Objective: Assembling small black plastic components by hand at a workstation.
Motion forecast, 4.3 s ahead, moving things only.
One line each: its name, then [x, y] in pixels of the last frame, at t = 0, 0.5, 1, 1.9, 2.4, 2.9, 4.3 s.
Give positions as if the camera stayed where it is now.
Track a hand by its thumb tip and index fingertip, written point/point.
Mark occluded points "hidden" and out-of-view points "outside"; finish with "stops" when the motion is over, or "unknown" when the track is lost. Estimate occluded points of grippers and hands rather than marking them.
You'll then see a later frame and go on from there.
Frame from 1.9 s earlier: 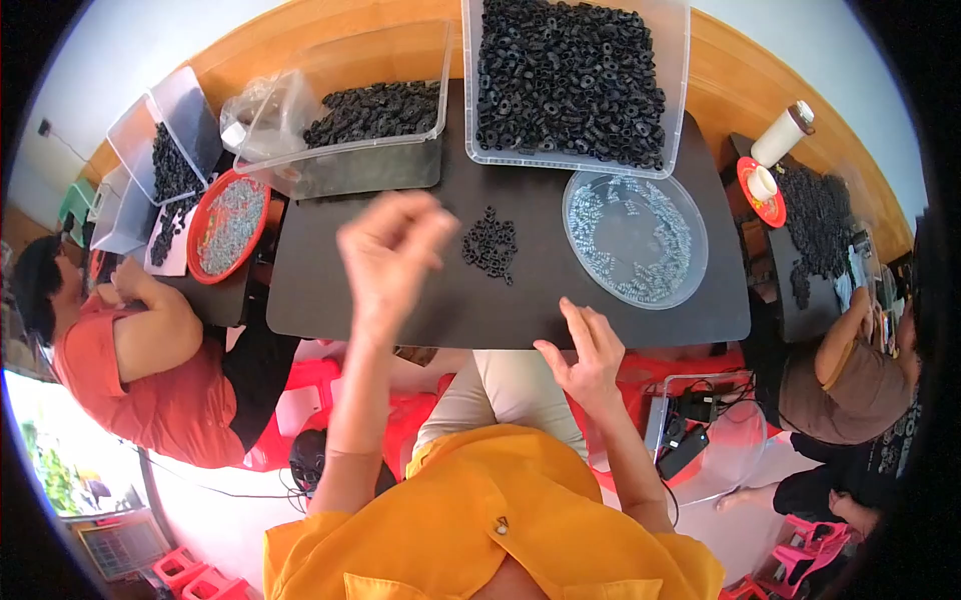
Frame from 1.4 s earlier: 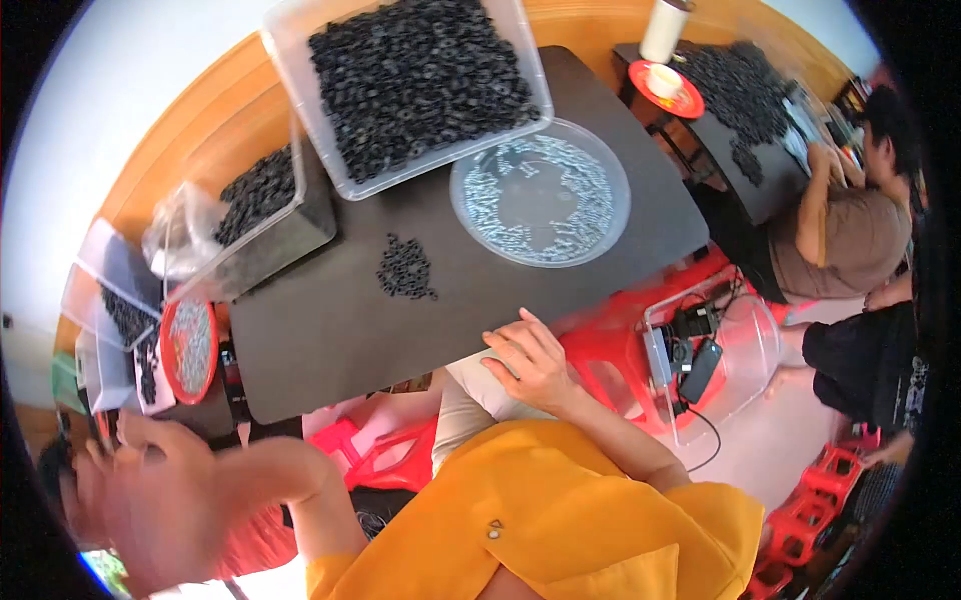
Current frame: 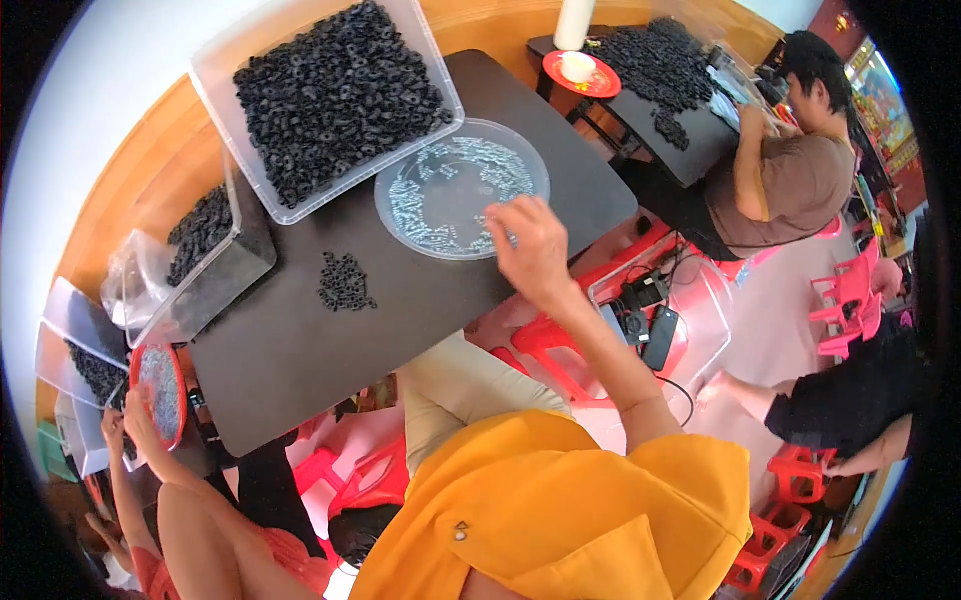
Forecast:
black plastic ring housing: hidden hidden hidden hidden [355, 181] [402, 277] [364, 324]
small metal spring: hidden hidden hidden hidden [487, 213] [427, 275] hidden
left hand: [189, 378]/[174, 351] [284, 219]/[283, 206] [356, 171]/[350, 166] [342, 174]/[347, 172] [343, 170]/[358, 166] [404, 285]/[392, 258] [365, 330]/[359, 321]
right hand: [494, 223]/[493, 215] [494, 220]/[492, 212] [498, 201]/[494, 192] [491, 196]/[487, 190] [494, 216]/[490, 209] [439, 272]/[432, 263] [388, 299]/[387, 293]

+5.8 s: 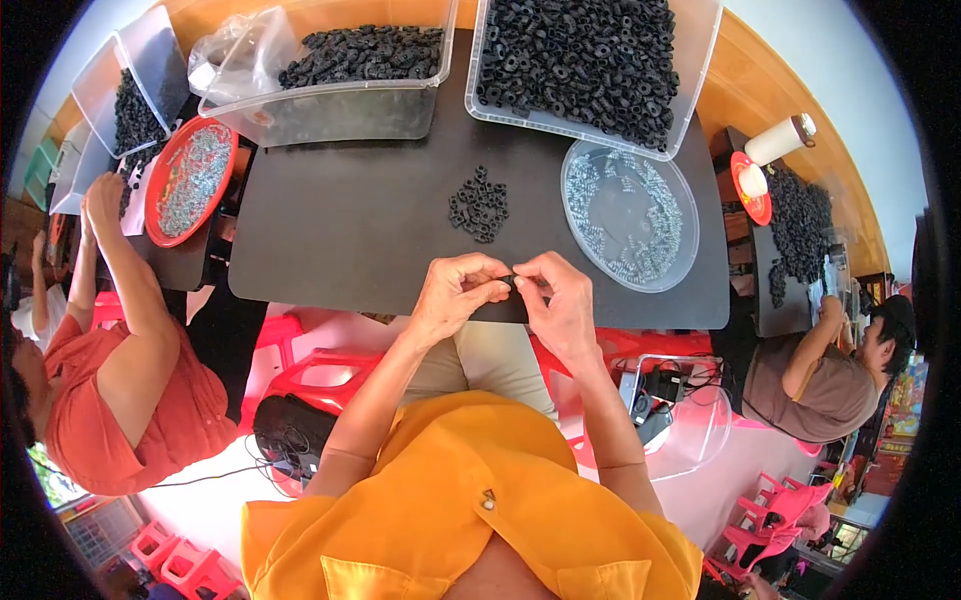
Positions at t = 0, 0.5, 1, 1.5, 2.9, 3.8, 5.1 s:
black plastic ring housing: [506, 280] [508, 281] [510, 283] [511, 272] [507, 257] [496, 253] [501, 262]
left hand: [503, 284]/[506, 275] [504, 285]/[506, 276] [509, 290]/[510, 281] [502, 272]/[503, 267] [495, 256]/[500, 263] [494, 250]/[490, 281] [499, 257]/[502, 282]
right hand: [520, 278]/[521, 269] [526, 279]/[530, 275] [528, 282]/[530, 277] [511, 284]/[518, 259] [506, 270]/[520, 241] [494, 269]/[507, 248] [498, 289]/[508, 247]

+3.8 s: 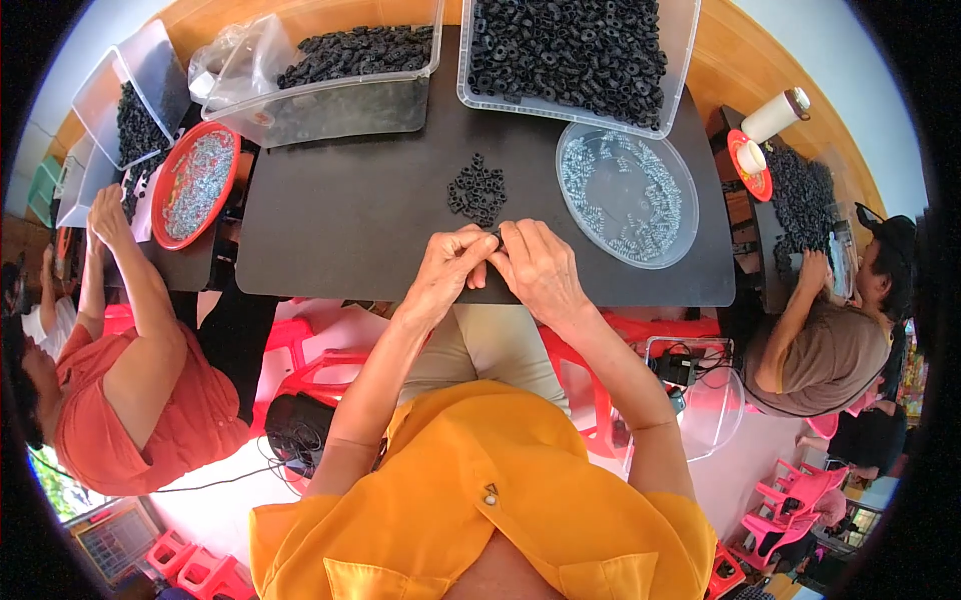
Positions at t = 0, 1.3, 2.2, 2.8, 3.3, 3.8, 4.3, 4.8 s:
black plastic ring housing: [495, 237] [500, 245] [409, 117] hidden hidden hidden hidden hidden
black plastic ring housing: hidden hidden hidden hidden hidden [514, 118] [510, 235] [509, 241]
left hand: [493, 233]/[491, 265] [498, 240]/[503, 266] [407, 120]/[409, 119] [458, 173]/[456, 157] [494, 107]/[509, 95] [513, 127]/[514, 113] [512, 240]/[513, 230] [508, 240]/[510, 231]
right hand: [495, 254]/[506, 231] [499, 273]/[506, 229] [518, 253]/[541, 211] [516, 253]/[519, 246] [597, 220]/[598, 213] [582, 207]/[585, 198] [606, 200]/[610, 197] [623, 203]/[620, 191]

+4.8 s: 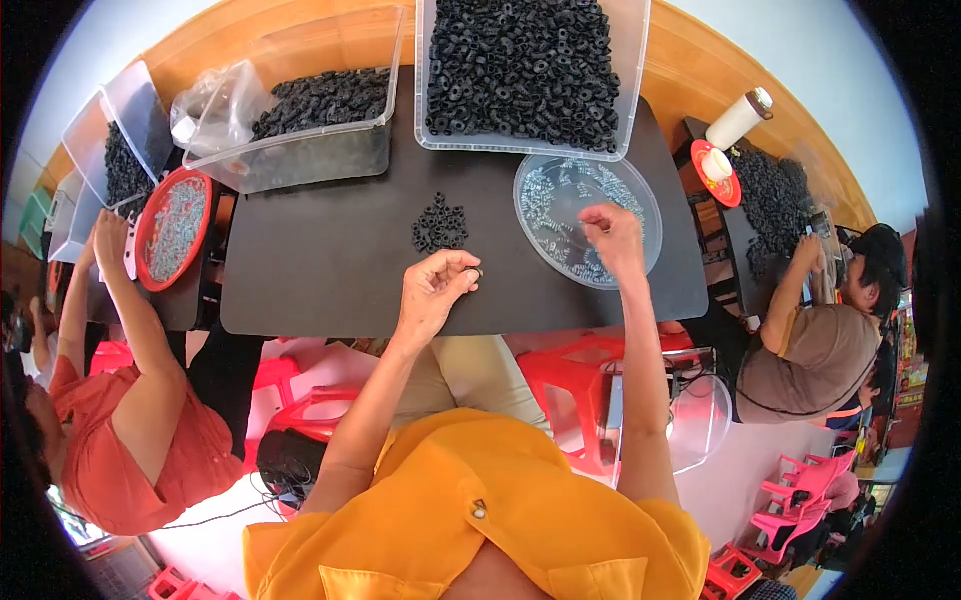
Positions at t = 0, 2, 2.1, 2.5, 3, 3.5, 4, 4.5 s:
black plastic ring housing: [475, 273] [483, 282] [483, 282] [478, 285] [441, 277] [454, 281] [464, 283] [463, 285]
small metal spring: [580, 222] [491, 280] [491, 280] hidden hidden hidden hidden hidden
small black plastic insert: hidden hidden hidden hidden hidden [477, 259] [476, 280] [469, 284]
left hand: [474, 272]/[475, 264] [477, 285]/[479, 273] [478, 287]/[479, 274] [478, 294]/[479, 283] [439, 282]/[439, 269] [450, 287]/[450, 273] [461, 287]/[463, 276] [462, 291]/[465, 279]
right hand: [587, 226]/[584, 215] [498, 282]/[499, 274] [498, 282]/[499, 274] [490, 287]/[489, 278] [474, 254]/[466, 242] [481, 265]/[478, 255] [485, 279]/[476, 266] [480, 284]/[477, 274]

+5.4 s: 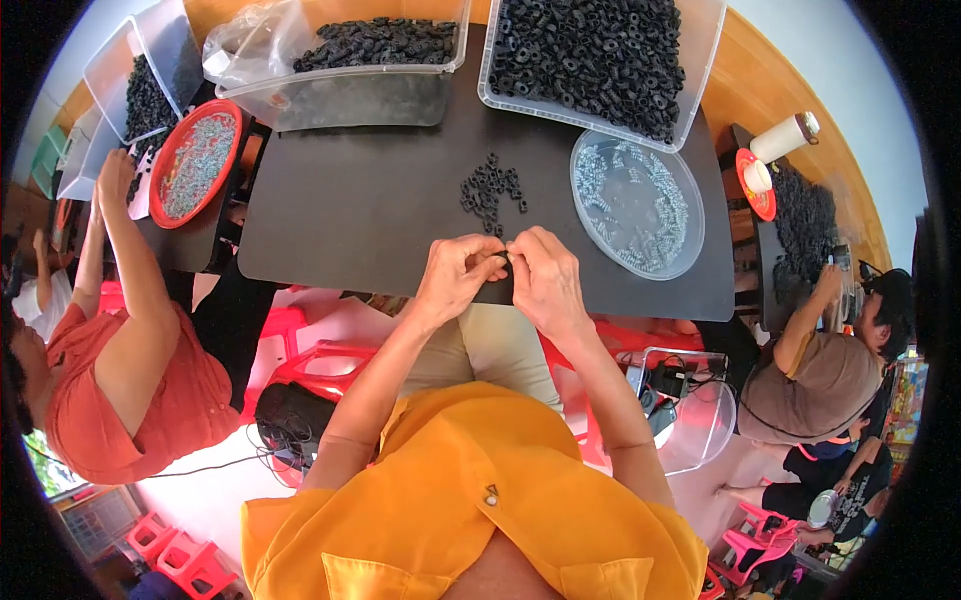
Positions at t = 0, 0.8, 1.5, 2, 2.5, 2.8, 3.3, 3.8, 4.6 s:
left hand: [499, 258]/[504, 251] [502, 251]/[501, 245] [497, 245]/[502, 240] [500, 247]/[504, 247] [418, 103]/[410, 89] [379, 55]/[365, 35] [493, 189]/[498, 179] [546, 103]/[559, 95] [545, 96]/[556, 96]
right hand: [519, 252]/[521, 250] [514, 260]/[508, 249] [508, 254]/[513, 225] [508, 260]/[513, 235] [522, 259]/[547, 225] [519, 258]/[532, 238] [524, 260]/[528, 250] [616, 213]/[619, 202] [600, 198]/[600, 189]

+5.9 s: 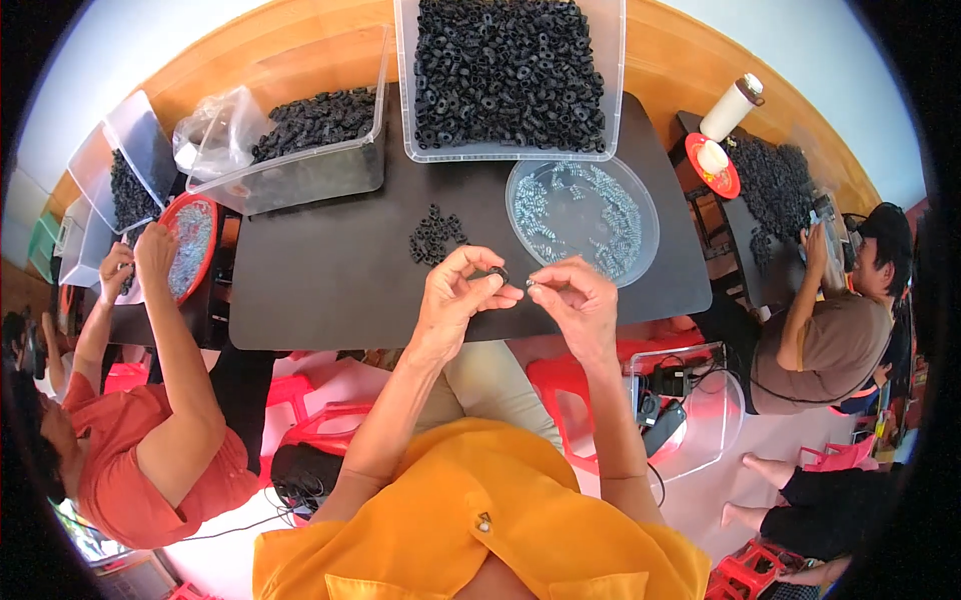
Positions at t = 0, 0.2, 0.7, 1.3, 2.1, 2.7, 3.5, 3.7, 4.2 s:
black plastic ring housing: [499, 274] [510, 286] [512, 322] [454, 297] [479, 299] [479, 303] [464, 306] [460, 306] hidden
small black plastic insert: hidden hidden [468, 248] [471, 242] [486, 297] hidden hidden hidden hidden
left hand: [499, 277]/[503, 265] [502, 284]/[500, 274] [507, 328]/[504, 315] [453, 303]/[450, 291] [476, 304]/[477, 291] [478, 309]/[479, 300] [473, 303]/[474, 294] [473, 302]/[477, 293] [471, 296]/[471, 286]
right hand: [536, 287]/[537, 276] [526, 300]/[529, 289] [525, 321]/[521, 312] [473, 248]/[484, 241] [498, 298]/[492, 286] [495, 302]/[494, 296] [483, 320]/[475, 298] [486, 316]/[475, 297] [474, 309]/[468, 287]

